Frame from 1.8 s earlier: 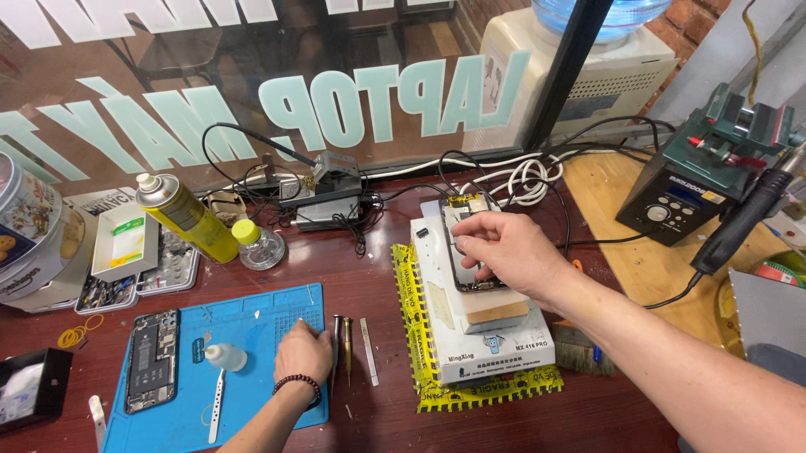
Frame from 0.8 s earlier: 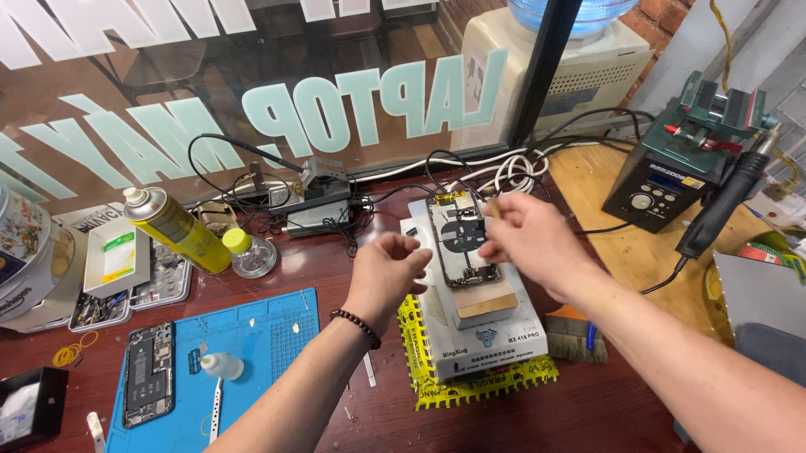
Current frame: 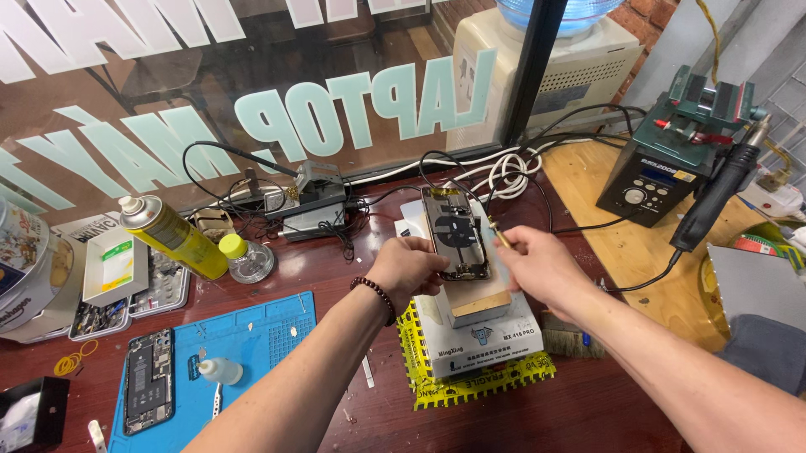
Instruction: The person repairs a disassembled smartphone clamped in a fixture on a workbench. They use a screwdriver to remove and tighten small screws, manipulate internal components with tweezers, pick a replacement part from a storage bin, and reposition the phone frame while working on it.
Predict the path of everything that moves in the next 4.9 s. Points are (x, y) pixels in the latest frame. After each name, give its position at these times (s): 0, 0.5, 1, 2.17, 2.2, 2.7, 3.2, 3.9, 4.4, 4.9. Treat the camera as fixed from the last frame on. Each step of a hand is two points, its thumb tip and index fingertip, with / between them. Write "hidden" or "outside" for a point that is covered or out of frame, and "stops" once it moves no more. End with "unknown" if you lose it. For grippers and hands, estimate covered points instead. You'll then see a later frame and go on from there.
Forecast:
phone back housing frame: (455, 232) (444, 217) (444, 217) (440, 219) (440, 220) (442, 217) (444, 220) (445, 221) (455, 229) (452, 230)
gold screwdriver: (501, 238) (495, 234) (468, 232) (456, 230) (457, 231) (457, 229) (459, 231) (466, 225) (547, 121) (503, 220)
left hand: (446, 260)/(441, 257) (436, 264)/(429, 250) (436, 262)/(430, 243) (435, 261)/(429, 247) (435, 262)/(429, 247) (435, 261)/(430, 251) (435, 262)/(428, 252) (437, 262)/(431, 253) (419, 237)/(430, 235) (358, 177)/(416, 193)
right hand: (496, 251)/(493, 252) (495, 232)/(501, 201) (466, 229)/(461, 194) (446, 228)/(441, 195) (446, 227)/(443, 195) (447, 230)/(448, 200) (451, 228)/(442, 200) (457, 222)/(456, 202) (524, 140)/(514, 116) (484, 223)/(475, 222)

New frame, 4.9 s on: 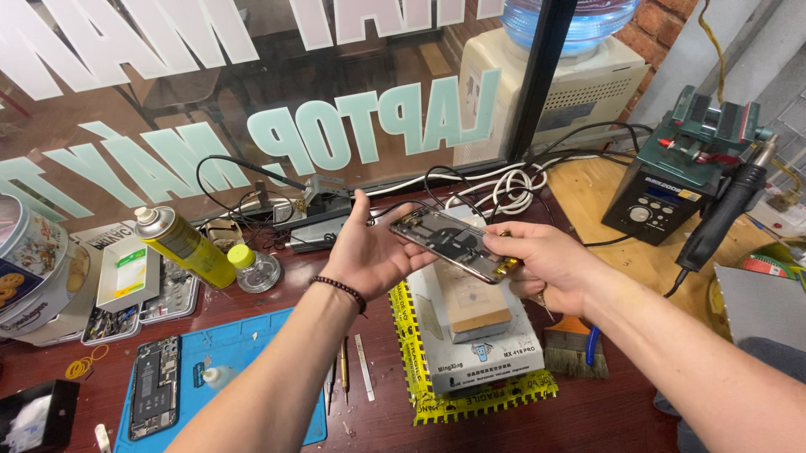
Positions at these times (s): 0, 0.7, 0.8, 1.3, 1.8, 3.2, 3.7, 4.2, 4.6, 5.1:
phone back housing frame: (455, 244) (453, 267) (452, 266) (452, 270) (464, 291) (464, 296) (469, 293) (473, 293) (476, 301) (443, 274)
gold screwdriver: (506, 235) (537, 212) (521, 203) (478, 241) (466, 254) (439, 251) hidden hidden hidden hidden
left hand: (363, 191)/(420, 207) (419, 236)/(456, 228) (420, 235)/(460, 228) (412, 235)/(442, 233) (419, 242)/(421, 246) (423, 253)/(429, 249) (426, 251)/(428, 255) (434, 250)/(434, 256) (438, 253)/(437, 259) (437, 261)/(436, 262)
right hand: (487, 238)/(478, 237) (557, 187)/(561, 205) (533, 207)/(538, 215) (485, 237)/(473, 246) (470, 259)/(470, 264) (451, 258)/(452, 258) (456, 254)/(458, 256) (459, 262)/(457, 253) (459, 264)/(459, 262) (453, 268)/(456, 270)

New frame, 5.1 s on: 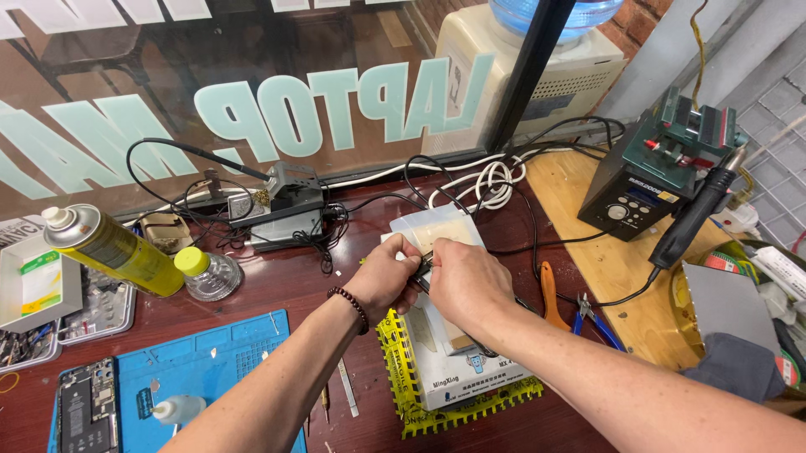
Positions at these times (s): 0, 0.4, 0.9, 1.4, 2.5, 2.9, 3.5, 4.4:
phone back housing frame: (428, 274) (429, 279) (468, 298) (470, 304) (468, 290) stops
gold screwdriver: hidden hidden hidden hidden (465, 246) (458, 251) (431, 262) (342, 353)
left hand: (417, 257)/(416, 259) (421, 257)/(417, 258) (419, 254)/(416, 254) (421, 259)/(420, 260) (414, 244)/(414, 253) (445, 256)/(448, 249) (386, 275)/(395, 277) (271, 326)/(278, 334)
right hand: (438, 267)/(440, 269) (442, 275)/(438, 265) (441, 265)/(448, 260) (447, 264)/(447, 267) (465, 259)/(463, 250) (462, 274)/(461, 256) (441, 261)/(436, 246) (339, 352)/(348, 367)

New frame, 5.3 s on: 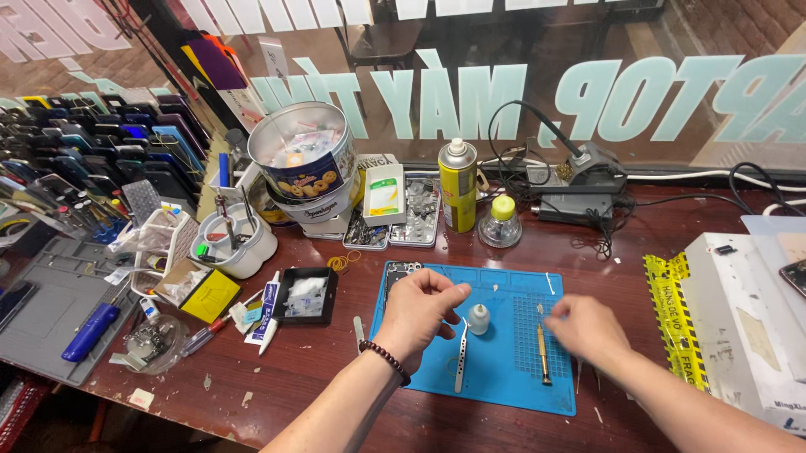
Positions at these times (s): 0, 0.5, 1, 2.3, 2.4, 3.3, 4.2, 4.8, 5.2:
silver screwdriver with grey cap: hidden hidden hidden (119, 217) (119, 217) (185, 225) (227, 251) (110, 204) (141, 197)
left hand: (466, 284)/(452, 297) (413, 272)/(415, 278) (273, 243)/(286, 244) (147, 210)/(154, 206) (153, 209)/(156, 206) (258, 220)/(283, 206) (263, 220)/(277, 231) (106, 209)/(101, 211) (105, 209)/(99, 213)
right hand: (545, 317)/(556, 312) (397, 223)/(396, 233) (266, 227)/(260, 251) (189, 225)/(194, 237) (192, 224)/(199, 235) (276, 242)/(283, 268) (302, 254)/(299, 264) (187, 224)/(188, 234) (217, 223)/(217, 231)

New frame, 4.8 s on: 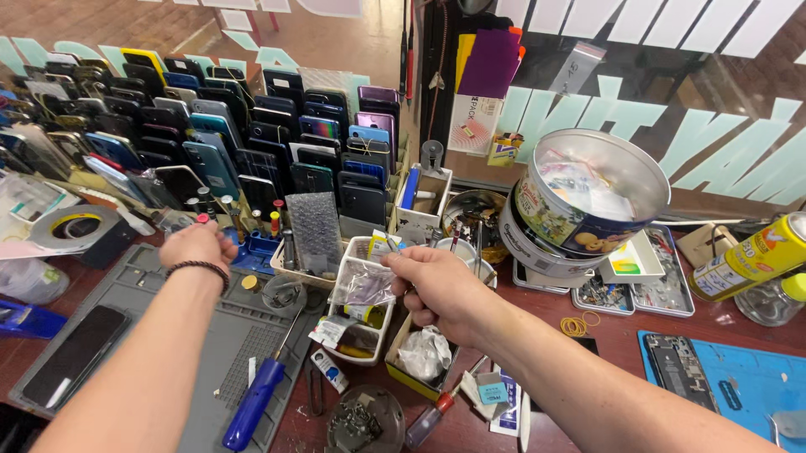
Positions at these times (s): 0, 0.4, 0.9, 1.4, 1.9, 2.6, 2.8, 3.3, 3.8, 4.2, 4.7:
silver screwdriver with grey cap: (392, 247) (410, 236) (463, 230) outside outside outside stops
silver screwdriver with red cap: (203, 221) (185, 220) (308, 191) (726, 359) outside outside outside outside outside outside outside
left hand: (214, 214)/(204, 216) (200, 211)/(189, 214) (283, 180)/(283, 186) (609, 315)/(602, 318) (773, 439)/(755, 438) outside/(802, 405) outside outside outside outside outside
right hand: (389, 260)/(392, 272) (412, 258)/(413, 269) (446, 239)/(433, 251) (744, 336)/(733, 349) outside outside/(796, 427) outside outside outside outside outside

